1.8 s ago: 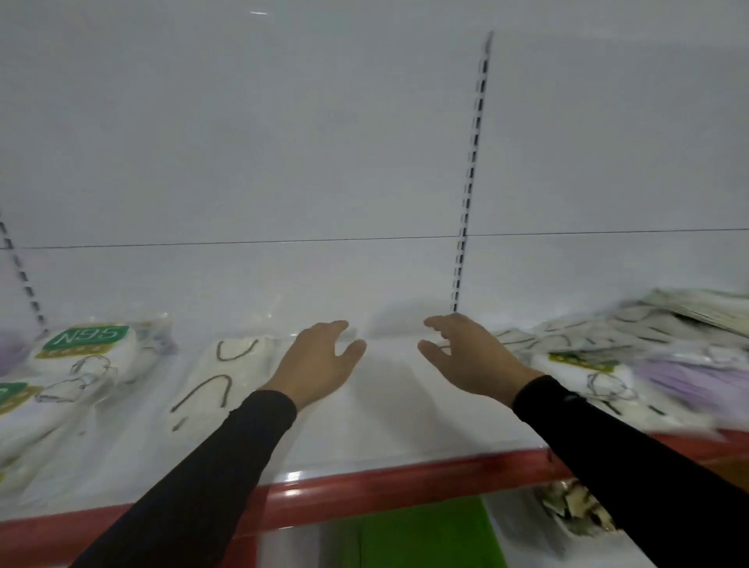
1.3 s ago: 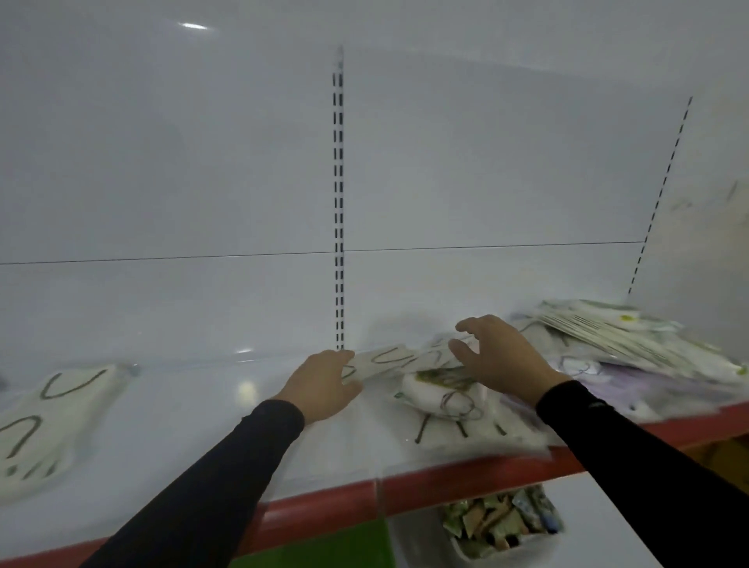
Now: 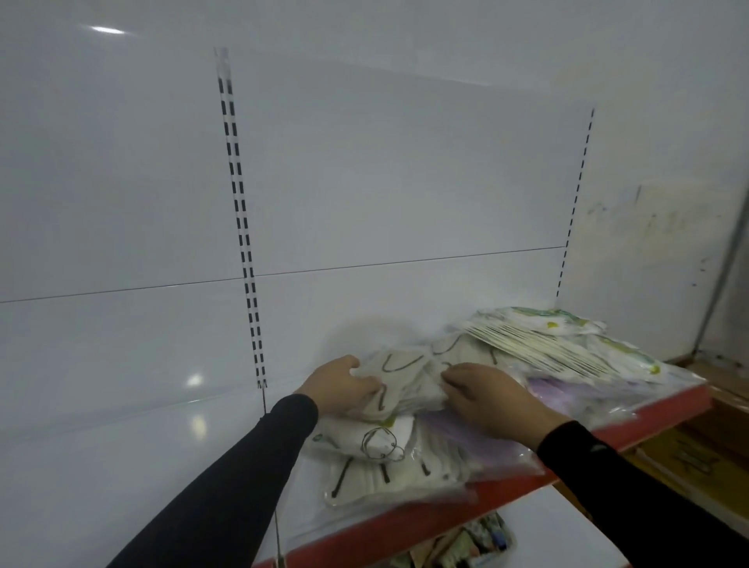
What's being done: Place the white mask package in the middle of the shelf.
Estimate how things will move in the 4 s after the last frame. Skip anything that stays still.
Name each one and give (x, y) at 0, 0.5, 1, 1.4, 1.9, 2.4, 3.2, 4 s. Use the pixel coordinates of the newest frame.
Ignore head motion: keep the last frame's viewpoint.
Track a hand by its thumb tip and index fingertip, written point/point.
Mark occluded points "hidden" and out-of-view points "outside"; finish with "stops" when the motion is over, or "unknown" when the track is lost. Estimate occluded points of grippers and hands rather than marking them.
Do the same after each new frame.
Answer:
greyish-white mask package bundle: (400, 381) (411, 376) (415, 375) (405, 373) (406, 362) (385, 339) (159, 427) (83, 483)
left hand: (378, 378)/(363, 367) (382, 381)/(365, 360) (382, 375)/(362, 362) (388, 372)/(367, 366) (388, 368)/(391, 354) (375, 335)/(380, 335) (146, 404)/(130, 394) (62, 474)/(57, 472)
right hand: (442, 380)/(453, 392) (471, 348)/(481, 364) (480, 316)/(476, 329) (414, 327)/(412, 357) (412, 375)/(412, 341) (415, 364)/(405, 326) (174, 397)/(168, 394) (129, 465)/(145, 456)

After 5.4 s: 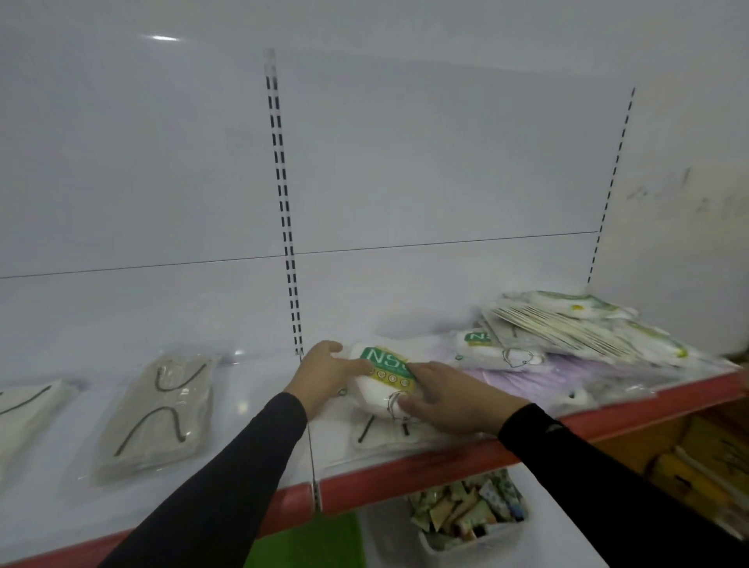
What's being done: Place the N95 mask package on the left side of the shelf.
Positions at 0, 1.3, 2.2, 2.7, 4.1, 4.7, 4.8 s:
green-labelled N95 mask packages: (384, 377) (360, 352) outside outside outside hidden hidden
left hand: (373, 366)/(349, 352) (345, 356)/(340, 356) outside outside outside (312, 381)/(309, 335) (371, 382)/(357, 337)
right hand: (398, 395)/(409, 374) (393, 326)/(398, 319) (38, 357)/(27, 371) outside outside/(26, 314) (430, 378)/(445, 336) (488, 377)/(497, 335)

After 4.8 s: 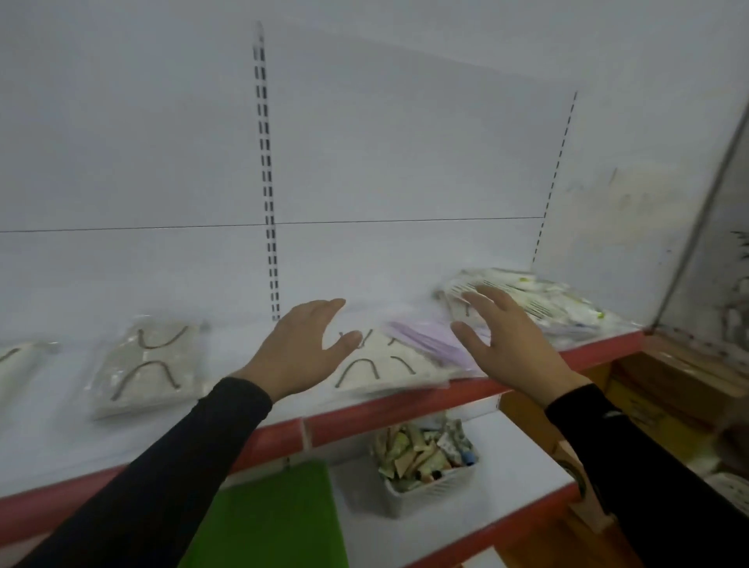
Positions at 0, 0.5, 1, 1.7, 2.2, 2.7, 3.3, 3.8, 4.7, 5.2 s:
stack of N95 mask packages: (548, 293) (548, 293) (548, 293) (570, 306) (558, 262) (490, 256) (488, 267) (506, 248) (507, 251) (495, 239)
left hand: (359, 329)/(344, 294) (473, 301)/(454, 274) (531, 278)/(517, 260) (593, 307)/(567, 290) (592, 237)/(528, 239) (507, 237)/(454, 241) (503, 255)/(482, 259) (516, 237)/(498, 241) (536, 236)/(496, 245) (515, 228)/(510, 225)
right hand: (456, 324)/(463, 293) (543, 318)/(542, 294) (591, 284)/(596, 272) (588, 297)/(588, 291) (581, 242)/(560, 248) (533, 270)/(547, 284) (525, 268)/(525, 272) (537, 242)/(516, 246) (579, 249)/(574, 249) (540, 233)/(537, 229)

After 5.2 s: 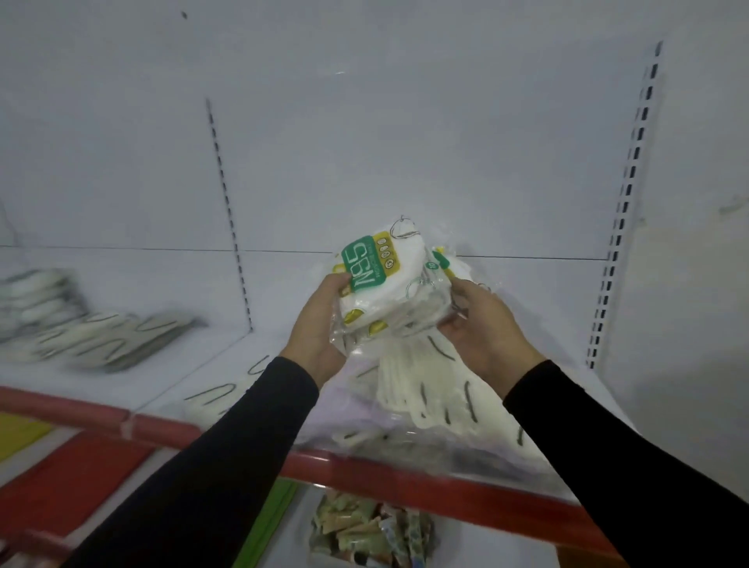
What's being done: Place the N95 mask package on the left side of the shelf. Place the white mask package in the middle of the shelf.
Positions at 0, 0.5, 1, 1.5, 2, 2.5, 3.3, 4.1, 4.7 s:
stack of N95 mask packages: (390, 287) (58, 311) outside outside outside outside outside outside hidden
left hand: (360, 276)/(375, 271) (59, 305)/(82, 301) outside outside outside outside outside outside outside/(47, 348)
right hand: (441, 285)/(433, 279) (160, 296)/(153, 303) outside outside outside outside outside outside outside/(47, 405)

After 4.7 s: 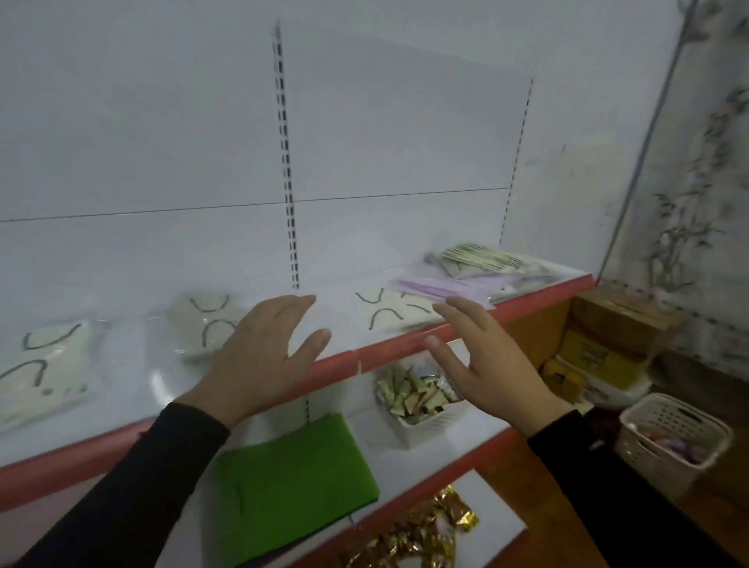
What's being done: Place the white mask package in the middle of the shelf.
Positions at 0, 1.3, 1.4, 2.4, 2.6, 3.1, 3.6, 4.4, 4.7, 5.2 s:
cream-white mask package bundle: (480, 259) (480, 259) (483, 264) (496, 255) (497, 254) (491, 237) (474, 226) (394, 258) (341, 278) (358, 270)
left hand: (328, 333)/(315, 297) (473, 252)/(461, 251) (474, 252)/(459, 251) (512, 232)/(502, 237) (532, 236)/(496, 243) (504, 236)/(496, 230) (484, 222)/(468, 215) (399, 255)/(391, 247) (348, 273)/(337, 266) (364, 262)/(359, 258)
right hand: (428, 339)/(433, 307) (531, 245)/(526, 240) (526, 248)/(519, 245) (526, 252)/(520, 259) (528, 251)/(516, 254) (526, 231)/(519, 226) (506, 208)/(489, 221) (421, 232)/(408, 250) (411, 271)/(406, 279) (368, 253)/(355, 266)

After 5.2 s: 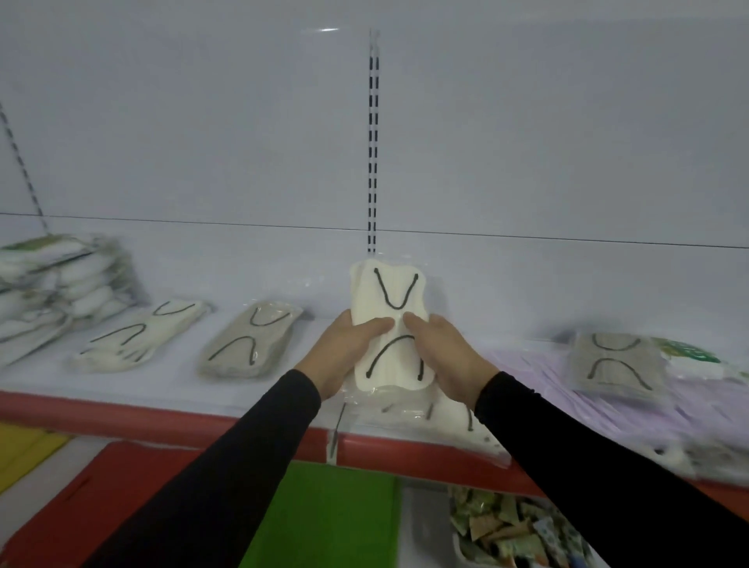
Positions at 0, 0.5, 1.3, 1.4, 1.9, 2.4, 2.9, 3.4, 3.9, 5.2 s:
cream-white mask package bundle: (390, 328) (260, 318) (114, 301) (121, 313) (128, 314) (115, 329) (115, 329) (115, 329) hidden hidden
greyish-white mask package: (618, 365) (618, 365) (618, 365) (618, 365) (618, 365) (618, 365) (618, 365) (618, 365) (618, 365) (598, 348)
left hand: (392, 321)/(395, 313) (252, 324)/(238, 304) (112, 297)/(115, 301) (116, 307)/(122, 314) (120, 310)/(127, 316) (149, 283)/(161, 265) (359, 351)/(371, 323) (463, 382)/(462, 367) (474, 384)/(467, 392) (575, 378)/(581, 378)
right hand: (403, 311)/(397, 321) (276, 314)/(270, 318) (129, 306)/(149, 306) (138, 311)/(160, 313) (142, 320)/(159, 324) (212, 296)/(245, 274) (431, 375)/(462, 348) (504, 417)/(539, 404) (542, 410)/(556, 411) (630, 367)/(641, 371)

